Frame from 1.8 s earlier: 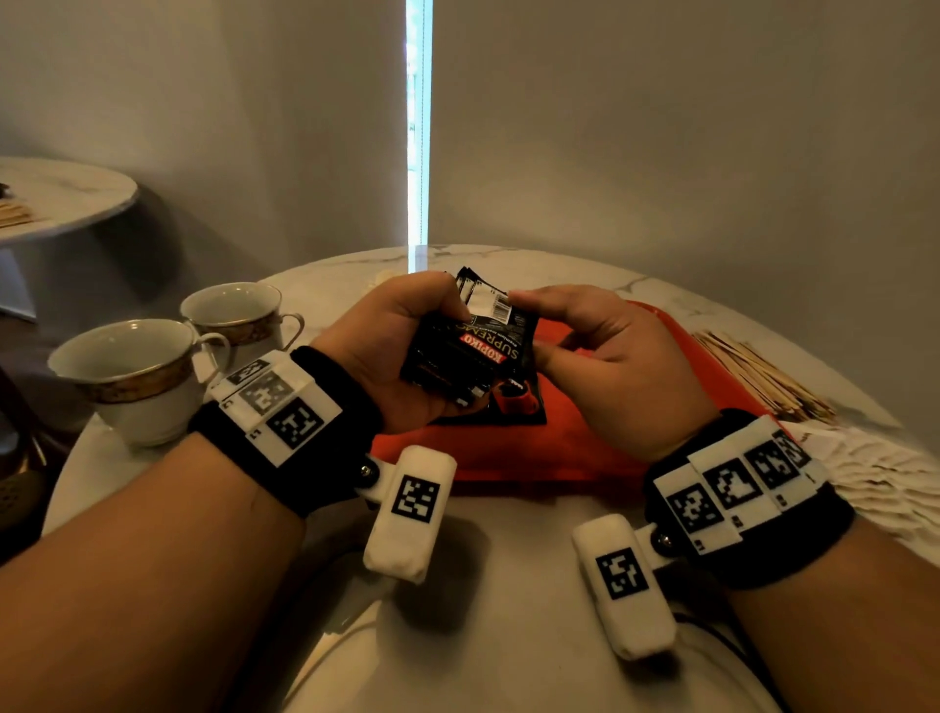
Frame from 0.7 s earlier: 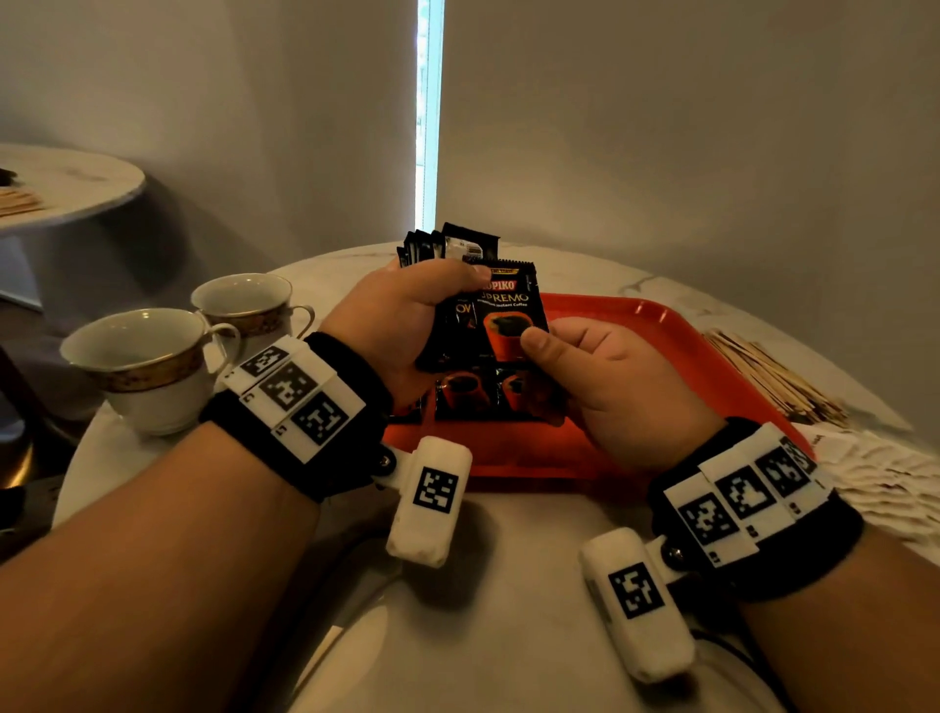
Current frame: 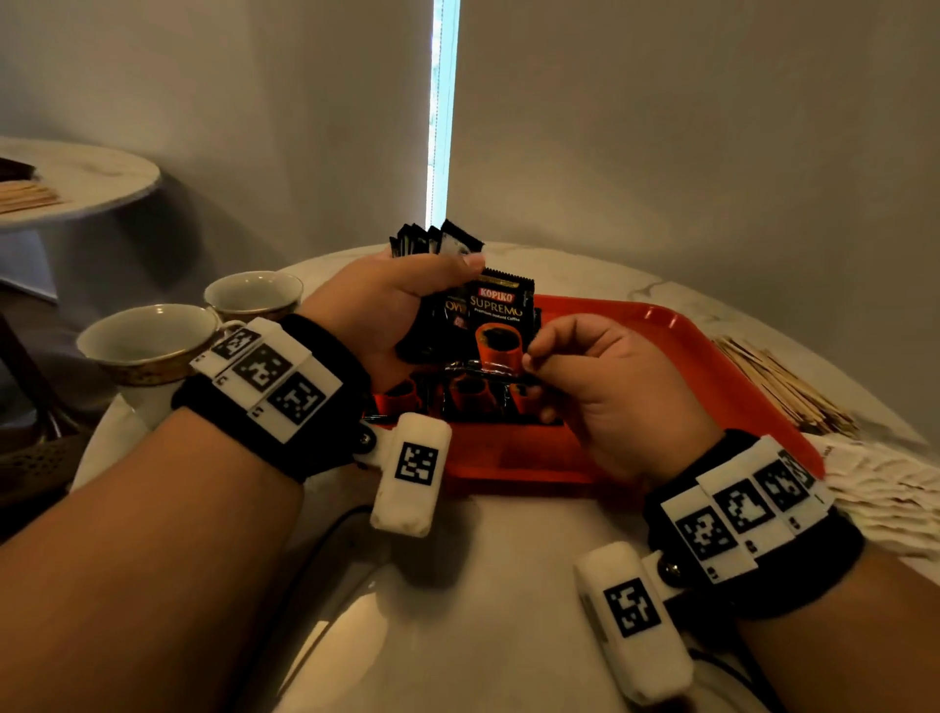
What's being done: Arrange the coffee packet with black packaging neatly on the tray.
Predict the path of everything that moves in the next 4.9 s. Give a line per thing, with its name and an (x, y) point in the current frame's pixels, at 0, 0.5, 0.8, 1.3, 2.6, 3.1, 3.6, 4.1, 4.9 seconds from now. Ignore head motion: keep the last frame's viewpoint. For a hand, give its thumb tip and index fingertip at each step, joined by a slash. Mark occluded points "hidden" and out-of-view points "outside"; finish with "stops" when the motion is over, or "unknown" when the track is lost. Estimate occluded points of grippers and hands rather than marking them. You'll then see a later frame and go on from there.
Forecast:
stack of black coffee packets: (436, 291) (309, 249) (320, 276) (333, 290) (362, 292) (442, 348) (425, 331) (434, 328) (460, 376)
black Kopiko coffee packet: (499, 320) (405, 372) (387, 391) (376, 398) (395, 431) stops
black Kopiko coffee packet: hidden hidden hidden hidden hidden (466, 338) (529, 286) (500, 299) (531, 339)
left hand: (480, 269)/(488, 290) (327, 181)/(364, 249) (351, 216)/(373, 270) (372, 238)/(387, 291) (378, 227)/(410, 271) (472, 288)/(503, 315) (465, 284)/(482, 307) (476, 326)/(494, 311) (497, 397)/(514, 363)
right hand: (524, 368)/(535, 353) (455, 399)/(429, 389) (440, 421)/(409, 411) (429, 412)/(410, 411) (437, 399)/(420, 394) (500, 347)/(474, 284) (540, 310)/(530, 311) (507, 347)/(504, 314) (565, 297)/(560, 295)

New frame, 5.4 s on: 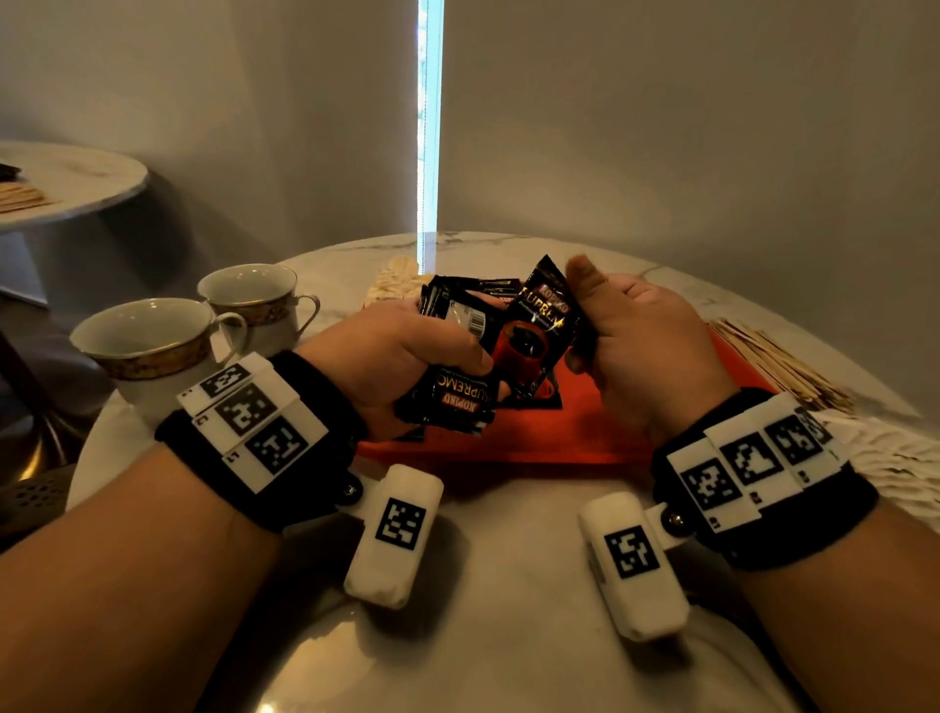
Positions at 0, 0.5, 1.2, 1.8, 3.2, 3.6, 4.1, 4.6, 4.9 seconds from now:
stack of black coffee packets: (452, 357) (437, 338) (410, 313) (427, 331) (481, 316) (519, 291) (519, 304) (504, 312) (496, 307)
black Kopiko coffee packet: (535, 326) (503, 288) (482, 361) (476, 376) (473, 392) stops
left hand: (490, 379)/(507, 338) (479, 342)/(500, 329) (451, 277)/(452, 296) (464, 298)/(483, 325) (501, 267)/(518, 287) (526, 254)/(558, 276) (517, 272)/(567, 290) (512, 294)/(540, 301) (498, 287)/(512, 293)
right hand: (573, 251)/(562, 300) (512, 339)/(524, 311) (509, 382)/(512, 354) (496, 400)/(496, 367) (516, 370)/(506, 287) (532, 352)/(550, 282) (530, 382)/(566, 308) (533, 374)/(529, 295) (546, 339)/(538, 293)

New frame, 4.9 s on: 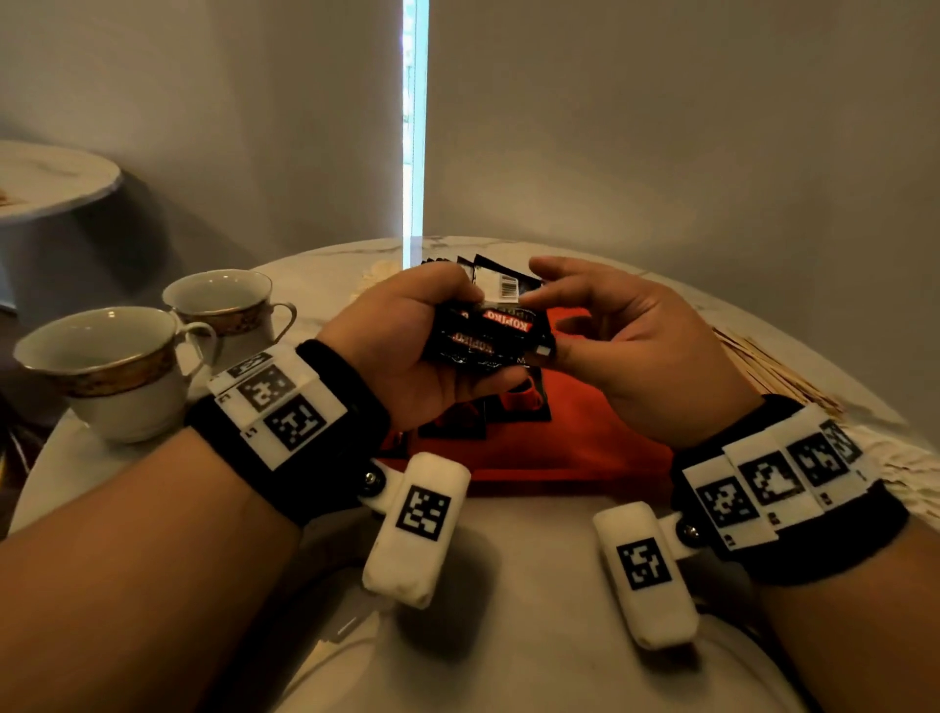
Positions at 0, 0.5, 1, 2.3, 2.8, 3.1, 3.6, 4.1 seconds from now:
stack of black coffee packets: (482, 316) (453, 291) (475, 315) (410, 285) (413, 288) (412, 290) (437, 344) (436, 346)
black Kopiko coffee packet: (502, 323) (540, 346) (531, 383) (529, 375) (514, 394) (512, 393) (519, 400) (518, 407)
left hand: (484, 295)/(499, 301) (501, 284)/(490, 265) (533, 321)/(525, 276) (433, 229)/(435, 258) (434, 241)/(440, 263) (438, 242)/(441, 265) (478, 304)/(483, 326) (473, 309)/(479, 330)
right hand: (535, 350)/(526, 302) (550, 315)/(547, 284) (537, 313)/(512, 331) (552, 362)/(543, 348) (547, 393)/(540, 377) (548, 389)/(550, 362) stops

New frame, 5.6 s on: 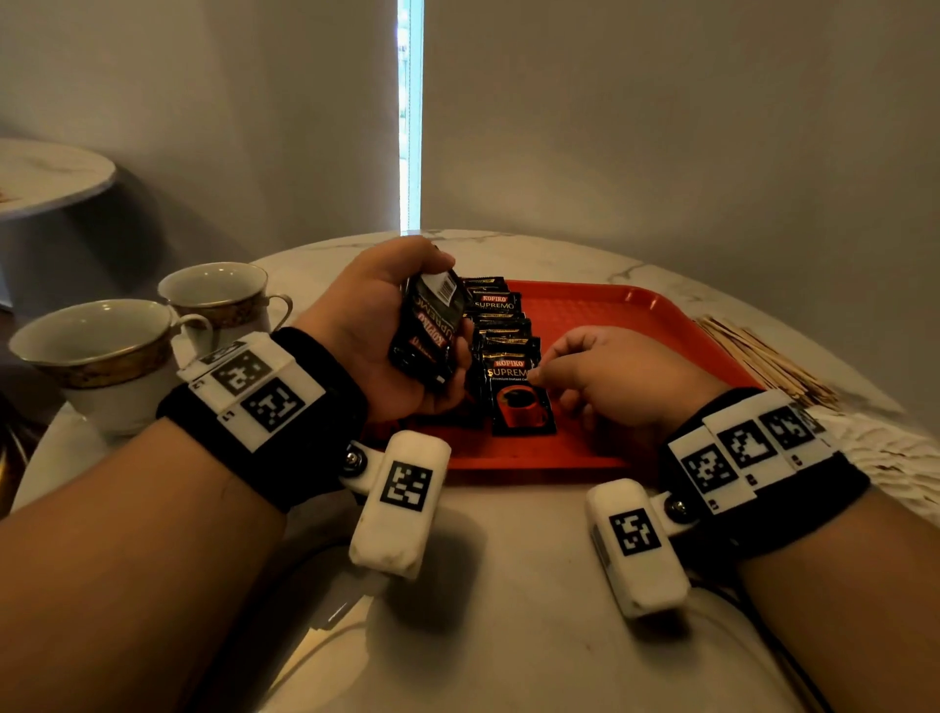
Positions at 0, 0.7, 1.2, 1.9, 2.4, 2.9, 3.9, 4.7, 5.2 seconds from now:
stack of black coffee packets: (429, 323) (453, 320) (443, 303) (413, 287) (397, 289) (429, 350) (428, 353) (406, 295) (450, 299)
black Kopiko coffee packet: hidden (492, 318) (530, 339) (465, 326) (449, 398) (444, 417) (433, 415) stops
left hand: (456, 269)/(477, 305) (465, 287)/(487, 293) (500, 274)/(493, 270) (457, 278)/(457, 244) (433, 257)/(434, 254) (469, 326)/(474, 330) (467, 326)/(466, 326) (414, 251)/(448, 264) (452, 270)/(476, 272)
right hand: (528, 378)/(539, 373) (516, 334)/(511, 299) (540, 292)/(546, 289) (495, 361)/(496, 341) (488, 409)/(466, 400) (473, 409)/(442, 395) (516, 357)/(497, 365) (520, 385)/(510, 399) (524, 353)/(506, 279)

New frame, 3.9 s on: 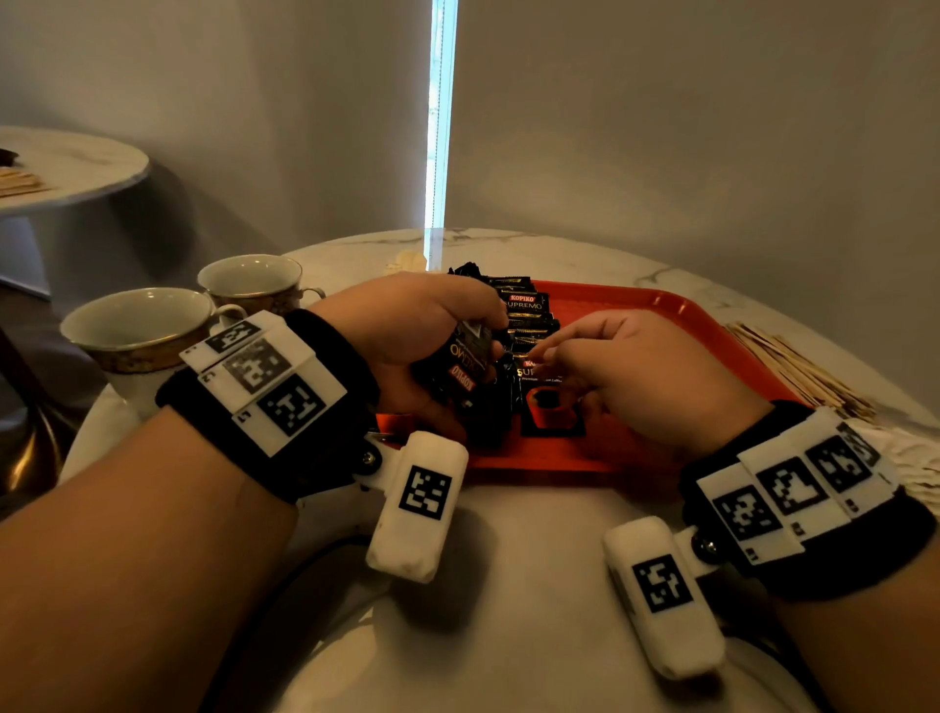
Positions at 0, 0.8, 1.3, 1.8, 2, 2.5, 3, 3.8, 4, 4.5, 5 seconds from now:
stack of black coffee packets: (461, 350) (444, 292) (486, 297) (477, 325) (468, 297) (482, 305) (465, 298) (497, 363) (498, 366) (496, 368) (467, 313)
black Kopiko coffee packet: hidden hidden (517, 313) (572, 289) (607, 310) (564, 362) (588, 337) (565, 410) stops
left hand: (502, 325)/(499, 325) (456, 247)/(486, 262) (491, 268)/(512, 270) (519, 270)/(523, 286) (530, 264)/(521, 252) (533, 302)/(534, 264) (511, 261)/(511, 255) (543, 327)/(545, 342) (543, 326)/(543, 343) (542, 326)/(540, 337) (473, 257)/(517, 274)
right hand: (550, 357)/(531, 364) (552, 386)/(541, 400) (560, 353)/(546, 278) (579, 286)/(579, 272) (602, 266)/(613, 273) (553, 303)/(543, 316) (594, 283)/(575, 297) (575, 376)/(571, 367) (574, 375)/(573, 365) (576, 364)/(572, 365) (586, 320)/(588, 312)

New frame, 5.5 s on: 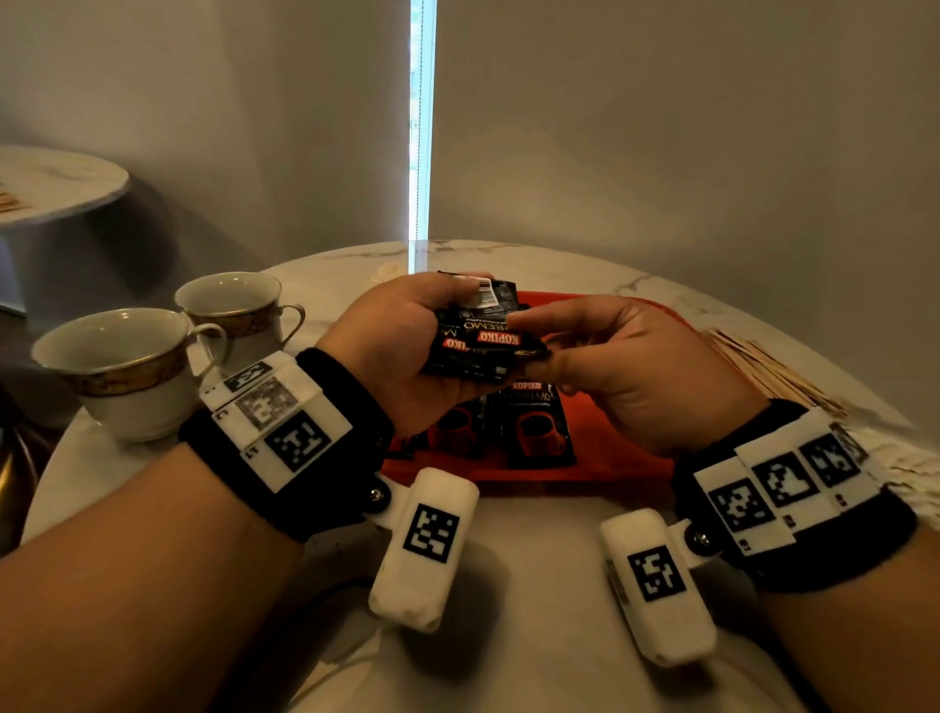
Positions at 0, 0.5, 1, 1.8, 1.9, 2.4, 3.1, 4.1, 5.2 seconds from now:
stack of black coffee packets: (473, 323) (455, 335) (467, 327) (386, 288) (390, 289) (436, 358) (441, 366) (474, 325) (459, 326)
black Kopiko coffee packet: (504, 340) (562, 330) (536, 367) (471, 396) (465, 406) (468, 420) (459, 437) stops
left hand: (477, 292)/(502, 288) (501, 289)/(505, 298) (503, 319)/(523, 278) (413, 260)/(425, 262) (409, 258)/(426, 262) (457, 328)/(469, 340) (463, 341)/(474, 341) (472, 292)/(495, 305) (504, 320)/(518, 274)
right hand: (535, 377)/(514, 330) (577, 287)/(583, 291) (550, 318)/(551, 322) (517, 400)/(498, 390) (512, 408)/(492, 399) (503, 416)/(485, 404) (520, 386)/(504, 377) (511, 372)/(504, 340) (541, 313)/(545, 306)

